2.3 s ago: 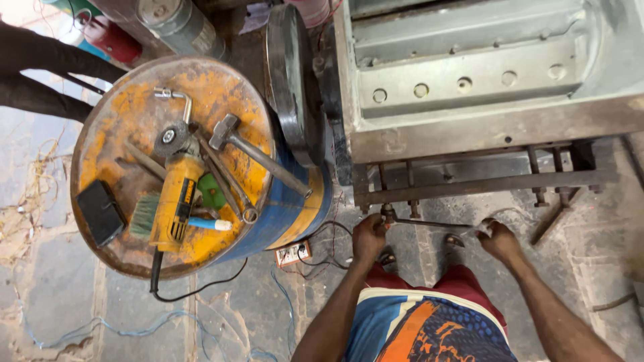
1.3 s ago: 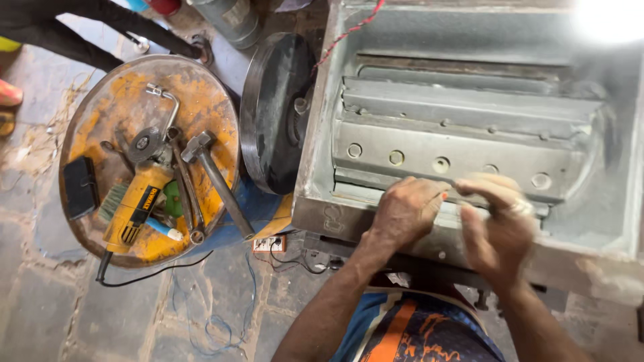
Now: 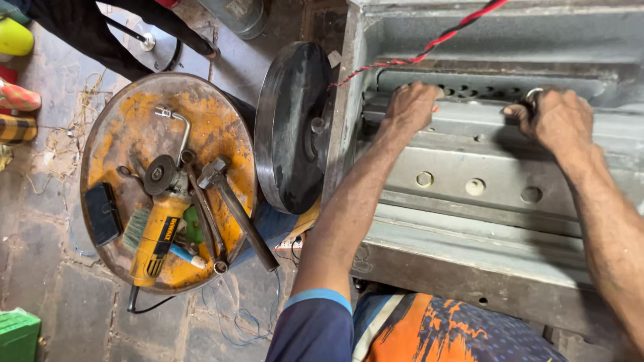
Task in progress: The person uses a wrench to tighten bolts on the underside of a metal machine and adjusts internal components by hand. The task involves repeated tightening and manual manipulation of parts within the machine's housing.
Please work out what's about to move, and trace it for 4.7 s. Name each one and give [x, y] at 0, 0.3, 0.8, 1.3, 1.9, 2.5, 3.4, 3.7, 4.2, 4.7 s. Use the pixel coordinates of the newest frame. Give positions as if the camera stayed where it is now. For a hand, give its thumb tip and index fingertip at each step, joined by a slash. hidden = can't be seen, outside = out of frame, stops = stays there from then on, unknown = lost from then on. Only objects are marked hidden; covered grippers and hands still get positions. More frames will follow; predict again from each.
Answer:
grey metal rotor with bolted blades: [481, 156] [478, 157] [476, 156] [480, 154] [485, 153] [502, 117] [499, 119] stops
left hand: [431, 107]/[432, 99] [428, 109]/[431, 101] [424, 110]/[434, 96] [420, 109]/[435, 95] [429, 111]/[426, 98] [428, 136]/[425, 125] [430, 68]/[436, 64] [430, 70]/[434, 66] [430, 69]/[439, 61] [427, 71]/[434, 63]
right hand: [506, 110]/[525, 108] [505, 110]/[533, 111] [512, 109]/[527, 109] [510, 108]/[525, 105] [527, 103]/[522, 106] [539, 151]/[517, 130] [545, 72]/[565, 68] [548, 75]/[566, 69] [540, 77]/[562, 72] [574, 74]/[563, 65]

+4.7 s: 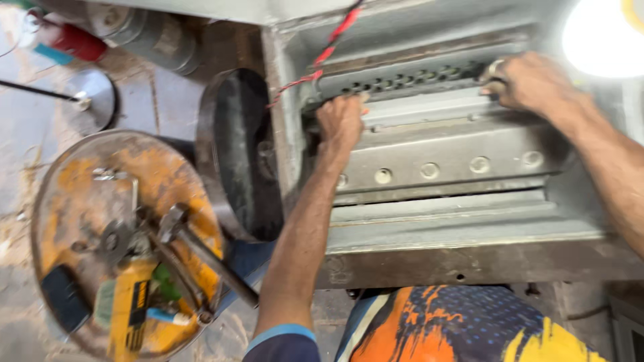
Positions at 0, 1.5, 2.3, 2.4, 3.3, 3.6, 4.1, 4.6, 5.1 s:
grey metal rotor with bolted blades: [435, 142] [433, 142] [431, 152] [433, 154] [445, 153] [452, 150] [450, 147] stops
left hand: [359, 109]/[364, 99] [353, 113]/[359, 101] [357, 121]/[365, 108] [354, 137]/[365, 115] [368, 147]/[363, 144] [371, 111]/[374, 77] [370, 112]/[370, 100] stops
right hand: [497, 91]/[486, 83] [490, 91]/[482, 82] [490, 106]/[492, 96] [498, 120]/[497, 104] [511, 123]/[504, 109] [487, 96]/[500, 76] [480, 105]/[492, 90] [481, 103]/[493, 91] [484, 102]/[500, 89]

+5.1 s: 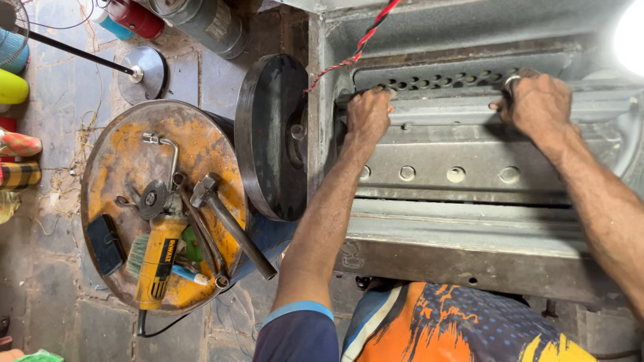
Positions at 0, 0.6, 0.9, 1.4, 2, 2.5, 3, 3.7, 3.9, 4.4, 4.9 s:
grey metal rotor with bolted blades: [463, 146] [461, 146] [458, 145] [459, 146] [457, 141] [459, 139] [478, 163] [383, 260] stops
left hand: [382, 106]/[388, 99] [381, 105]/[390, 93] [382, 104]/[386, 95] [382, 106]/[385, 99] [374, 105]/[382, 92] [378, 101]/[384, 88] [417, 151]/[418, 135] [349, 288]/[349, 281] [347, 303]/[347, 292] [348, 298]/[346, 282] [336, 311]/[333, 296]
right hand: [500, 108]/[517, 97] [491, 104]/[510, 98] [487, 104]/[505, 94] [488, 106]/[507, 97] [485, 100]/[501, 93] [484, 95]/[500, 86] [456, 149]/[456, 127] [346, 327]/[344, 314] [354, 321]/[357, 302] [351, 300]/[352, 285] [353, 317]/[359, 310]

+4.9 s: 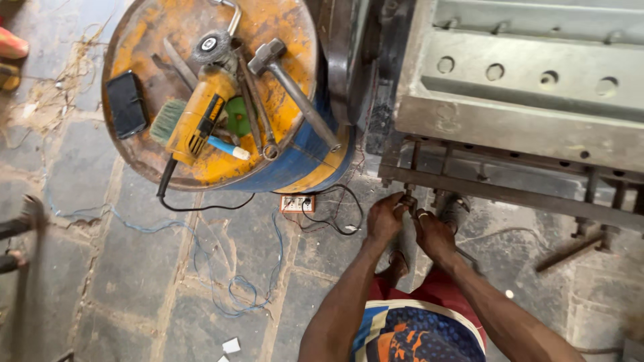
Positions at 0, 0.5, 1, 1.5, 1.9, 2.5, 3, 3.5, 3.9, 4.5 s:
long steel ring wrench: [413, 209] [452, 243] [453, 235] [414, 200] [384, 174] [385, 180] [384, 180] [413, 177] [403, 173] [390, 168]
left hand: [406, 207]/[403, 193] [401, 198]/[403, 190] [402, 191]/[401, 187] [398, 188]/[403, 187] [423, 185]/[417, 181] [435, 177]/[428, 175] [440, 176]/[432, 175] [434, 175]/[437, 171] [426, 174]/[409, 165] [404, 164]/[393, 160]
right hand: [415, 222]/[419, 218] [471, 263]/[458, 243] [488, 264]/[478, 239] [378, 255]/[369, 241] [327, 170]/[330, 167] [338, 190]/[340, 186] [343, 189]/[339, 178] [394, 188]/[389, 178] [368, 201]/[393, 204] [346, 166]/[369, 169]

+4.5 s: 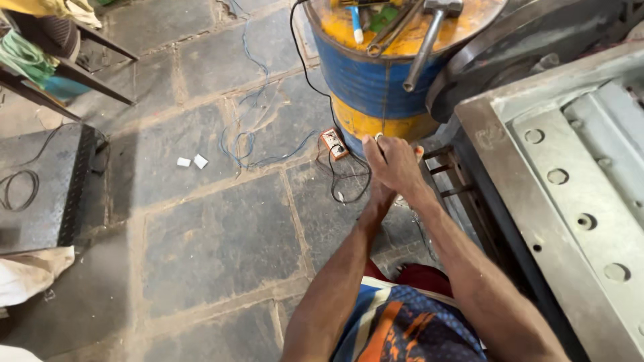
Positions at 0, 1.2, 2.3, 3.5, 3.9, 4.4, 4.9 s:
long steel ring wrench: [397, 173] [391, 184] [390, 181] [378, 188] [365, 177] [348, 164] [332, 151]
left hand: [408, 181]/[402, 172] [370, 147]/[375, 145] [371, 165]/[378, 159] [394, 170]/[390, 162] [396, 159]/[388, 152] [378, 209]/[371, 194] [377, 195]/[374, 173]
right hand: [369, 140]/[383, 158] [342, 143]/[348, 140] [342, 142]/[352, 155] [348, 155]/[354, 159] [345, 136]/[355, 143] [329, 169]/[344, 175] [295, 116]/[307, 120]

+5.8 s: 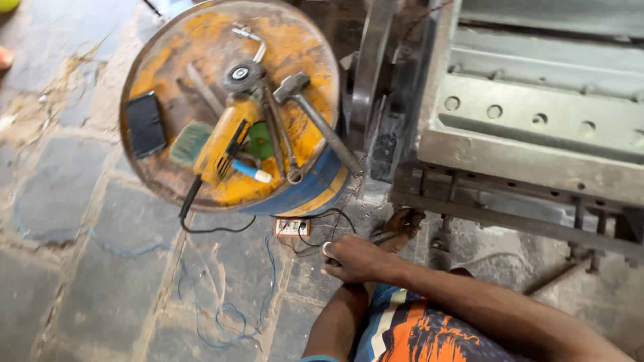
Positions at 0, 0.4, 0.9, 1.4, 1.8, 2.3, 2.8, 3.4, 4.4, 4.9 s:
long steel ring wrench: [374, 239] [386, 248] [468, 268] [480, 266] [495, 276] [568, 340] [543, 303] [534, 268] [519, 272] [524, 262]
left hand: [419, 232]/[415, 220] [419, 235]/[418, 224] [421, 232]/[419, 227] [417, 240]/[420, 227] [436, 249]/[437, 245] [553, 283]/[550, 287] [580, 292]/[575, 291] [559, 268]/[552, 257] [543, 276]/[542, 279] [532, 264]/[536, 251]
right hand: [325, 271]/[332, 262] [363, 286]/[364, 282] [515, 292]/[513, 280] [523, 291]/[524, 283] [538, 297]/[537, 297] outside [513, 312]/[519, 313] [509, 255]/[511, 257] [463, 275]/[466, 278] [508, 248]/[513, 250]

